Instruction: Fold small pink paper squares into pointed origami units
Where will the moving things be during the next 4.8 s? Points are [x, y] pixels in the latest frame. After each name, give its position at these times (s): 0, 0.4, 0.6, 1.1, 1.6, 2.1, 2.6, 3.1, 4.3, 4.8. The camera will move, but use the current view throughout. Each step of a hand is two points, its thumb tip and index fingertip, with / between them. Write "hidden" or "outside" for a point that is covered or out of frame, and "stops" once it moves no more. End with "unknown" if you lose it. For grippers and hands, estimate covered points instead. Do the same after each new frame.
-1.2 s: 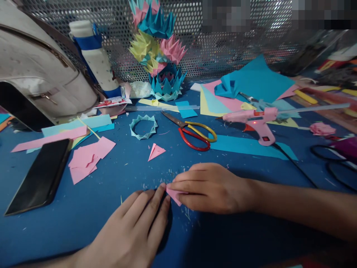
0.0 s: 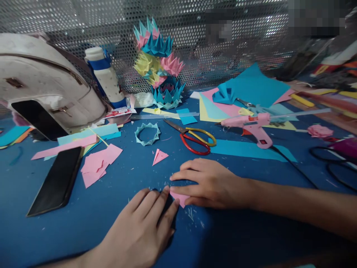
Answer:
small pink origami paper: [179, 197] [183, 196] [183, 196] [180, 188] [180, 195] [180, 194] [179, 188] [191, 196] [187, 197] [187, 197]
left hand: [175, 221]/[179, 201] [172, 209]/[178, 198] [177, 197]/[174, 188] [173, 176]/[169, 183] [172, 185]/[173, 189] [170, 186]/[174, 185] [166, 181]/[172, 172] [183, 213]/[195, 206] [187, 231]/[184, 201] [187, 231]/[184, 201]
right hand: [183, 201]/[172, 191] [200, 194]/[208, 194] [188, 198]/[189, 183] [190, 188]/[202, 191] [184, 185]/[184, 185] [186, 186]/[180, 184] [189, 182]/[182, 178] [192, 182]/[185, 184] [196, 192]/[193, 195] [197, 194]/[197, 196]

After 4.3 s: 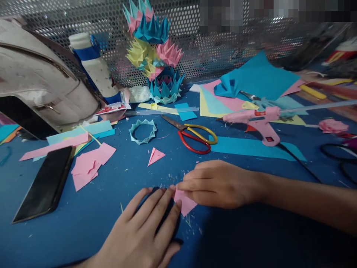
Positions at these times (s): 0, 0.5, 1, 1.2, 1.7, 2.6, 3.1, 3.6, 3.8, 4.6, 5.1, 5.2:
small pink origami paper: [185, 201] [185, 202] [184, 201] [183, 201] [183, 202] [184, 202] [184, 205] [186, 200] [188, 201] [193, 212] [188, 207] [187, 206]
left hand: [184, 240]/[181, 205] [184, 240]/[181, 205] [183, 236]/[181, 204] [182, 235]/[181, 203] [183, 234]/[181, 203] [186, 251]/[184, 197] [188, 250]/[182, 200] [186, 251]/[184, 197] [183, 239]/[185, 199] [179, 240]/[197, 227] [174, 243]/[197, 229] [175, 244]/[198, 229]
right hand: [194, 197]/[192, 198] [195, 199]/[195, 199] [198, 205]/[196, 201] [198, 205]/[197, 202] [198, 205]/[196, 201] [198, 205]/[191, 201] [189, 210]/[174, 197] [210, 195]/[210, 203] [205, 189]/[202, 194] [180, 195]/[176, 199] [200, 215]/[198, 206] [196, 213]/[197, 207]

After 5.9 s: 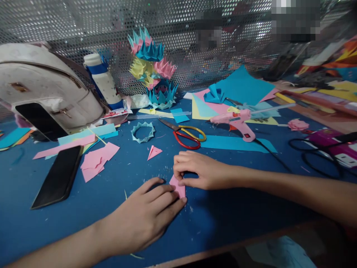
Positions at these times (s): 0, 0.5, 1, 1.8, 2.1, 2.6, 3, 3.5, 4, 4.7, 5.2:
left hand: [171, 215]/[188, 201] [171, 215]/[187, 201] [170, 220]/[188, 206] [170, 218]/[188, 202] [171, 221]/[189, 203] [169, 224]/[189, 205] [166, 221]/[189, 204] [169, 223]/[188, 203] [174, 226]/[190, 202] [168, 221]/[189, 203] [171, 229]/[188, 203]
right hand: [178, 183]/[183, 183] [175, 182]/[181, 182] [176, 183]/[179, 183] [193, 200]/[187, 198] [191, 180]/[190, 183] [178, 172]/[172, 173] [182, 175]/[172, 174] [178, 184]/[174, 187] [181, 189]/[181, 190] [188, 188]/[189, 185] [187, 185]/[181, 184]

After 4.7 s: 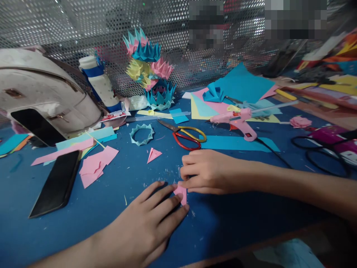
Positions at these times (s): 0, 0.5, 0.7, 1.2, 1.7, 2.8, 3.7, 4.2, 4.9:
left hand: [169, 227]/[190, 208] [173, 236]/[190, 208] [174, 239]/[191, 210] [173, 231]/[189, 210] [164, 219]/[185, 205] [175, 219]/[191, 203] [173, 218]/[189, 202] [172, 220]/[188, 206] [175, 222]/[190, 203]
right hand: [189, 192]/[190, 189] [188, 189]/[182, 188] [186, 197]/[174, 191] [195, 186]/[192, 191] [185, 184]/[177, 183] [189, 191]/[190, 190] [183, 186]/[187, 185] [183, 184]/[187, 185] [185, 183]/[186, 185]

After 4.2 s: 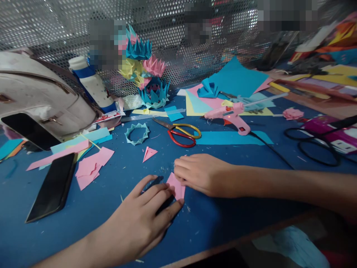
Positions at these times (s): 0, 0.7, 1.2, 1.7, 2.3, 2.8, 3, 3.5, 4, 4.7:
left hand: [168, 216]/[184, 201] [170, 217]/[185, 198] [170, 215]/[184, 198] [169, 227]/[183, 207] [180, 251]/[185, 202] [179, 250]/[185, 201] [178, 248]/[185, 201] [178, 248]/[183, 200] [180, 248]/[183, 201] [172, 189]/[178, 190]
right hand: [178, 180]/[183, 181] [180, 179]/[182, 181] [181, 178]/[182, 180] [180, 180]/[182, 181] [182, 180]/[183, 182] [185, 182]/[193, 185] [181, 185]/[188, 186] [178, 186]/[179, 185] [186, 188]/[185, 183] [179, 182]/[180, 180]

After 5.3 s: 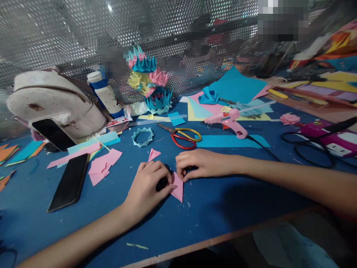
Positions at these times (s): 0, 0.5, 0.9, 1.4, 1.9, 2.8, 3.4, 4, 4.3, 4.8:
left hand: [175, 184]/[171, 184] [176, 183]/[181, 179] [175, 189]/[181, 188] [177, 193]/[183, 190] [176, 196]/[183, 194] [171, 198]/[181, 192] [167, 206]/[183, 198] [166, 210]/[184, 199] [165, 213]/[184, 203] [165, 211]/[184, 200]
right hand: [181, 181]/[183, 181] [181, 181]/[182, 181] [183, 177]/[182, 178] [180, 181]/[179, 182] [177, 182]/[179, 180] [183, 189]/[182, 186] [187, 192]/[188, 193] [186, 190]/[190, 194] [184, 190]/[187, 192] [182, 189]/[182, 188]

